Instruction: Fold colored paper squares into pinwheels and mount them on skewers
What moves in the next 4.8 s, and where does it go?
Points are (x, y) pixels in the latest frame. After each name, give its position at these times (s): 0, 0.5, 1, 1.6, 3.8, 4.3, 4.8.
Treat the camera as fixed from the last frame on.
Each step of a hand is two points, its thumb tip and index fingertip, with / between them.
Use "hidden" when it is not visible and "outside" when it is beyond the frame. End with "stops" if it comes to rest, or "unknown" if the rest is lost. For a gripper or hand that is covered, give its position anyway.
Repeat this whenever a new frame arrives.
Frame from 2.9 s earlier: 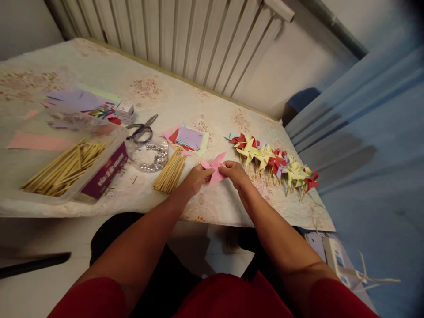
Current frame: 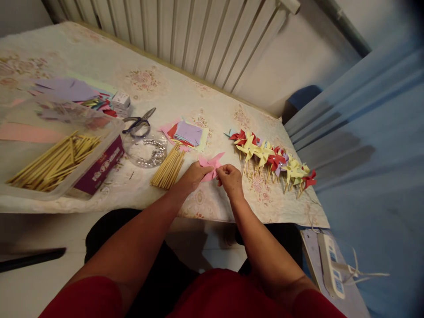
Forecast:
pink paper pinwheel: (212, 166) (211, 166) (211, 167) (210, 166) hidden (203, 168) (206, 176)
right hand: (217, 169)/(218, 173) (217, 170)/(217, 173) (217, 170)/(218, 173) (218, 168)/(219, 171) (144, 147)/(143, 152) (213, 169)/(212, 172) (239, 195)/(237, 199)

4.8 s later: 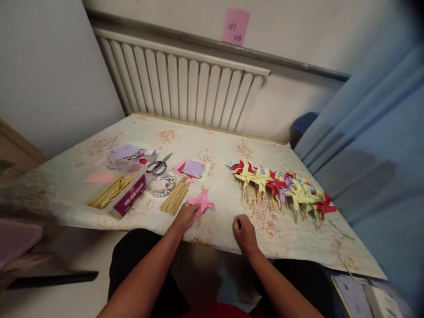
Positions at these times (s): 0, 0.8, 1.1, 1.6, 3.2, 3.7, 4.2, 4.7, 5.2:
pink paper pinwheel: (202, 202) (205, 215) stops
left hand: (203, 204)/(203, 201) (207, 216)/(205, 212) stops
right hand: (239, 222)/(237, 226) (236, 222)/(233, 225) (235, 224)/(231, 226) (233, 223)/(230, 227) (229, 215)/(227, 218) (232, 215)/(229, 217) (234, 220)/(232, 224) stops

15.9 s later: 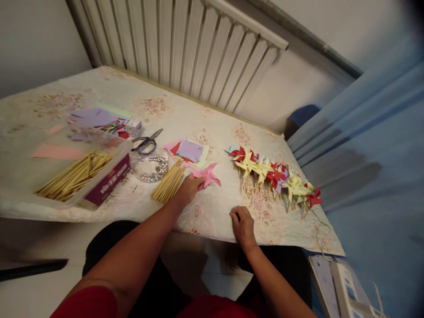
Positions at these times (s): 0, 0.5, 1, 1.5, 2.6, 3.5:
right hand: (233, 213)/(232, 216) (235, 212)/(232, 216) (235, 210)/(233, 213) (218, 180)/(217, 183) (211, 180)/(211, 182) (212, 182)/(211, 187)

